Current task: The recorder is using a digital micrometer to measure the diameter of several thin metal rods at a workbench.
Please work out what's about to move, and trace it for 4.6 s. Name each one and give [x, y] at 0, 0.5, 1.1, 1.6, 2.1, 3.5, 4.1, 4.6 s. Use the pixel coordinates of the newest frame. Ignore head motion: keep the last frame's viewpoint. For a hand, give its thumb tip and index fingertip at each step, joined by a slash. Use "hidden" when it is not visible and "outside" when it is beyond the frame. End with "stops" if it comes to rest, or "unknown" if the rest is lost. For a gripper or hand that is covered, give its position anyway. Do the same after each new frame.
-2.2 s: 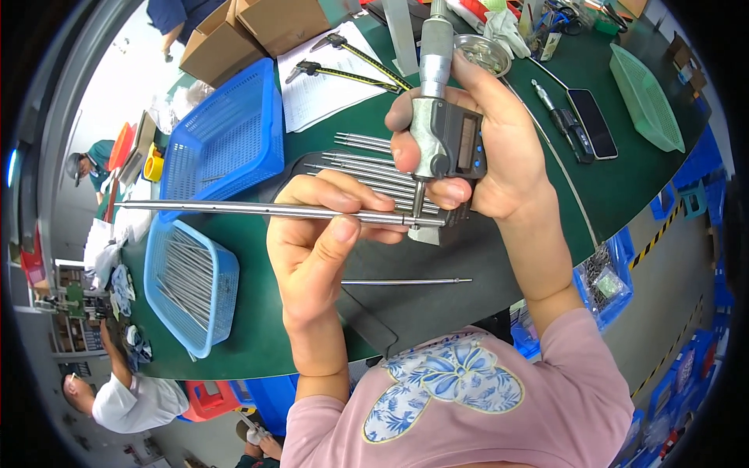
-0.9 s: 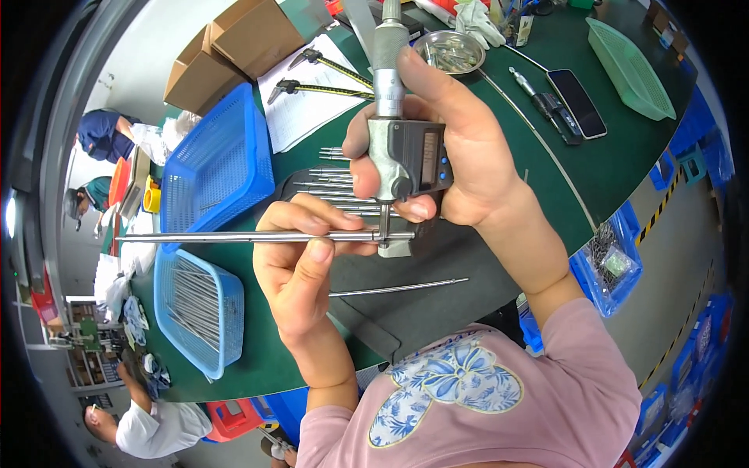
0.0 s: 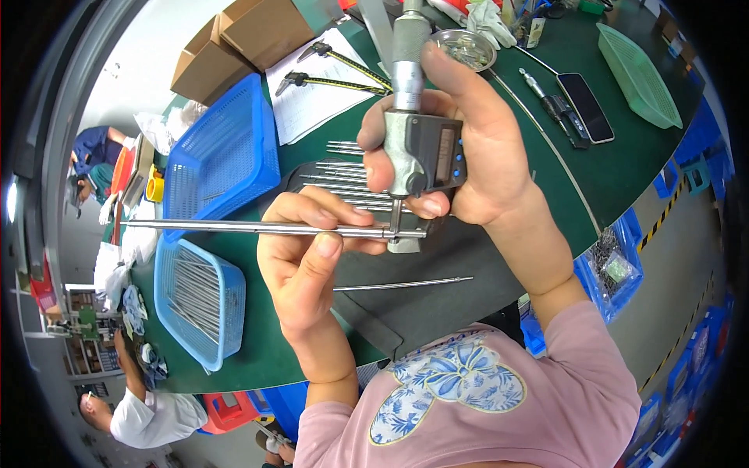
digital micrometer: [418, 144] [414, 145] [411, 147] [400, 149] [409, 144] [500, 82] [498, 86] [478, 84]
left hand: [330, 236]/[328, 220] [324, 238]/[321, 222] [318, 242]/[316, 225] [310, 248]/[306, 228] [318, 245]/[316, 227] [214, 199]/[210, 199] [249, 154]/[250, 158] [222, 169]/[225, 165]
right hand: [438, 50]/[374, 135] [440, 48]/[354, 130] [433, 48]/[360, 133] [421, 63]/[362, 110] [431, 53]/[360, 129] [527, 18]/[451, 33] [529, 23]/[462, 47] [495, 16]/[430, 43]

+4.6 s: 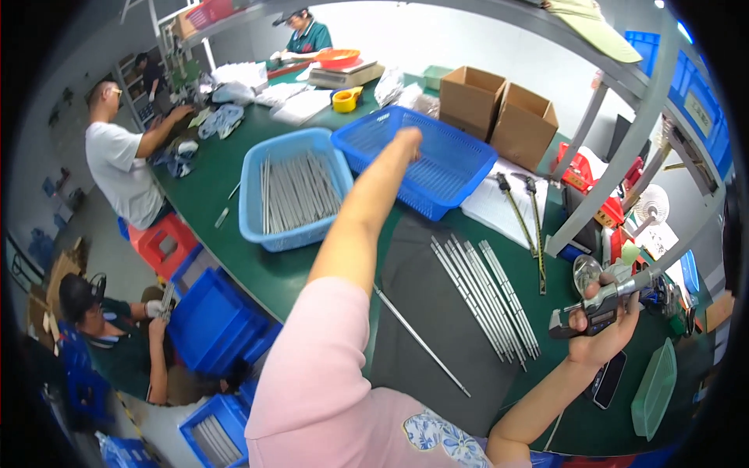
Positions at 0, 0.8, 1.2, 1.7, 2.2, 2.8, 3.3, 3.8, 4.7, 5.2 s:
digital micrometer: [600, 308] [611, 319] [615, 319] [605, 309] [613, 312] [602, 308] [587, 308] [580, 305] stops
thin steel rod: [467, 302] [467, 302] [467, 302] [465, 311] [511, 282] [498, 244] [491, 252] stops
left hand: [412, 160]/[417, 161] [368, 199]/[376, 194] [436, 255]/[444, 252] [431, 256]/[440, 253] [486, 239]/[491, 226] [503, 237]/[503, 261] [510, 244]/[511, 270] [512, 252]/[509, 275] stops
right hand: [635, 290]/[607, 273] [650, 310]/[618, 278] [653, 312]/[625, 282] [648, 296]/[613, 273] [655, 307]/[635, 303] [641, 297]/[603, 275] [629, 293]/[586, 276] [618, 284]/[570, 279] stops

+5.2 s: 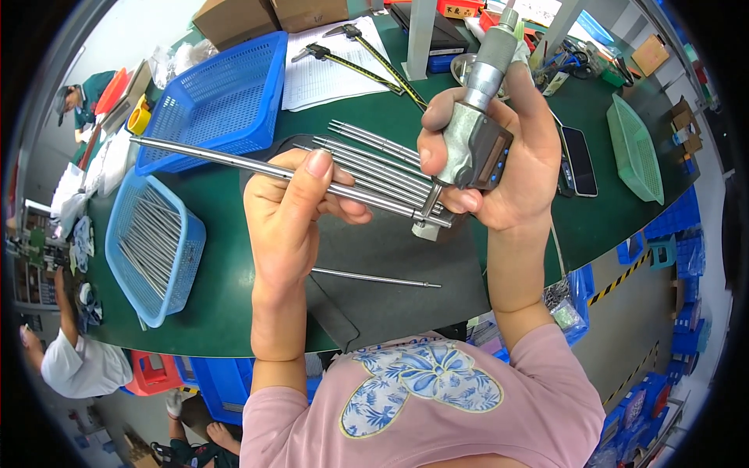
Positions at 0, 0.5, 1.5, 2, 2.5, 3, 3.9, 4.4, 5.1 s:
digital micrometer: [475, 139] [474, 143] [470, 146] [479, 149] [471, 149] [463, 150] [459, 154] [457, 153] [465, 153]
thin steel rod: [293, 177] [294, 180] [295, 185] [298, 185] [295, 186] [294, 190] hidden hidden [295, 195]
left hand: [312, 154]/[341, 174] [309, 159]/[339, 180] [300, 163]/[329, 183] [305, 162]/[331, 182] [297, 165]/[327, 184] [290, 167]/[316, 190] unknown
right hand: [526, 68]/[429, 115] [526, 68]/[429, 121] [511, 70]/[424, 117] [519, 71]/[436, 125] [507, 71]/[426, 119] [506, 72]/[415, 123] [504, 73]/[408, 120] [505, 74]/[408, 121] [501, 76]/[437, 116]

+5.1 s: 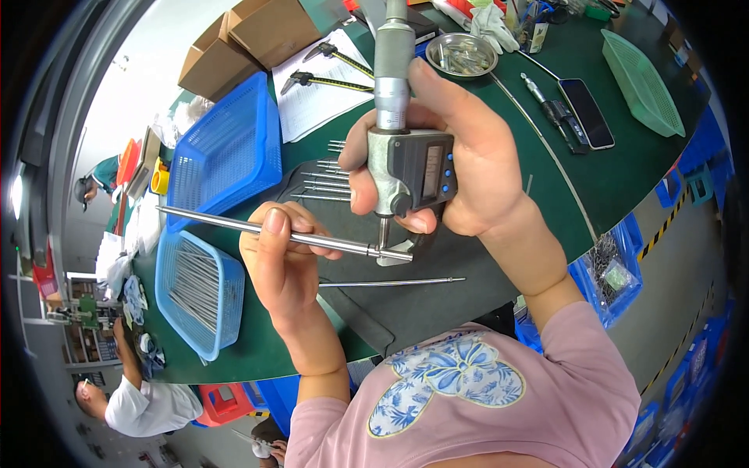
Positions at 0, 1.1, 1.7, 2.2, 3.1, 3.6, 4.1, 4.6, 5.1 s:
digital micrometer: [405, 161] [409, 166] [408, 140] [427, 59] [406, 146] [426, 126] [424, 145] stops
thin steel rod: [284, 234] [281, 235] [259, 225] [353, 245] [268, 209] [269, 216] stops
left hand: [268, 215]/[298, 228] [275, 217]/[307, 228] [283, 205]/[314, 211] [360, 243]/[396, 229] [295, 175]/[315, 160] [309, 213]/[307, 199] [319, 225]/[314, 209] stops
right hand: [420, 67]/[365, 137] [437, 62]/[353, 155] [431, 58]/[364, 140] [398, 75]/[385, 52] [385, 137]/[382, 113] [458, 37]/[378, 116] [448, 49]/[368, 130] [460, 45]/[368, 129] [462, 43]/[363, 140]

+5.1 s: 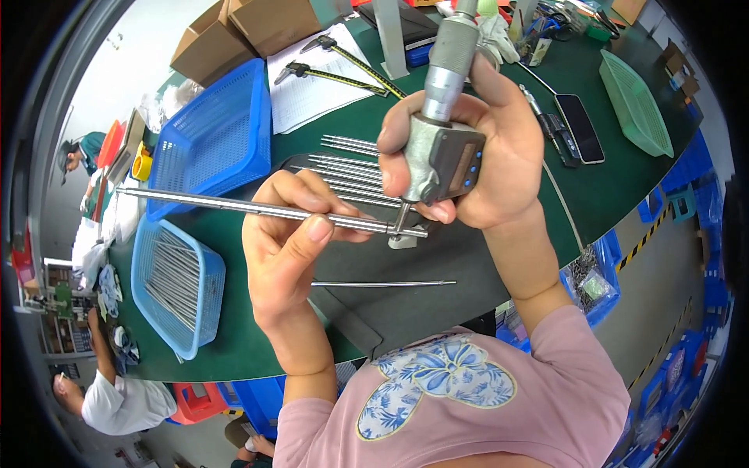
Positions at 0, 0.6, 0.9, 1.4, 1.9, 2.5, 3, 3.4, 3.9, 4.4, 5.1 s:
digital micrometer: [442, 150] [437, 154] [434, 153] [442, 155] [439, 153] [438, 155] [436, 158] [438, 155] [434, 156] [432, 160] [450, 133]
thin steel rod: [273, 211] [277, 213] [278, 213] [274, 211] [276, 212] [270, 212] [274, 214] [272, 213] [274, 217] [270, 220] [214, 241]
left hand: [325, 222]/[318, 204] [322, 226]/[313, 207] [321, 225]/[315, 207] [323, 225]/[318, 204] [319, 224]/[315, 205] [320, 221]/[313, 205] [319, 225]/[312, 206] [318, 228]/[311, 208] [314, 230]/[309, 211] [309, 234]/[305, 214] [223, 244]/[234, 220]
right hand: [494, 50]/[384, 134] [478, 57]/[388, 146] [471, 56]/[382, 141] [493, 54]/[386, 138] [476, 57]/[381, 135] [492, 53]/[385, 134] [476, 61]/[387, 143] [482, 58]/[380, 135] [470, 63]/[385, 142] [470, 63]/[381, 143] [484, 54]/[399, 105]

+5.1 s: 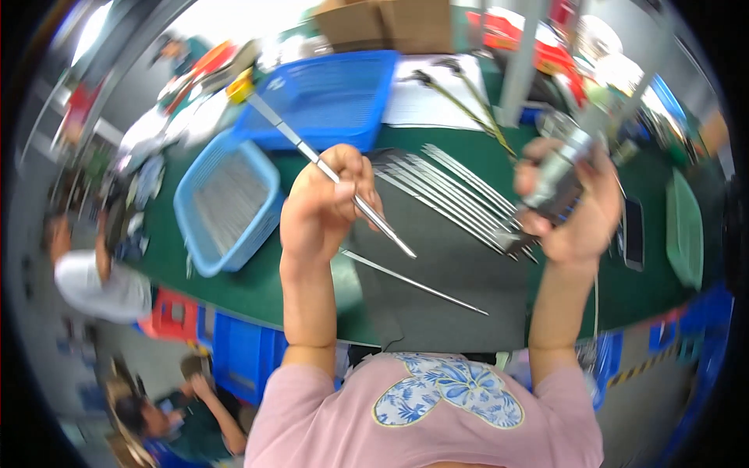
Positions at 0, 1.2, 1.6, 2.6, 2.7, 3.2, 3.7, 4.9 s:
digital micrometer: [557, 185] [585, 185] [607, 184] [560, 179] [561, 180] [552, 181] [553, 184] [548, 187]
thin steel rod: [438, 212] [432, 216] [428, 192] [397, 177] [398, 177] [394, 177] [392, 179] [385, 186]
left hand: [344, 181]/[357, 168] [374, 181]/[380, 176] [390, 158]/[392, 147] [383, 145]/[406, 151] [383, 146]/[406, 151] [388, 148]/[407, 156] [387, 149]/[406, 156] [374, 151]/[393, 157]
right hand: [599, 140]/[533, 148] [641, 151]/[570, 129] [668, 173]/[625, 173] [600, 132]/[536, 145] [600, 133]/[535, 146] [588, 133]/[528, 149] [598, 134]/[526, 151] [584, 136]/[528, 149]

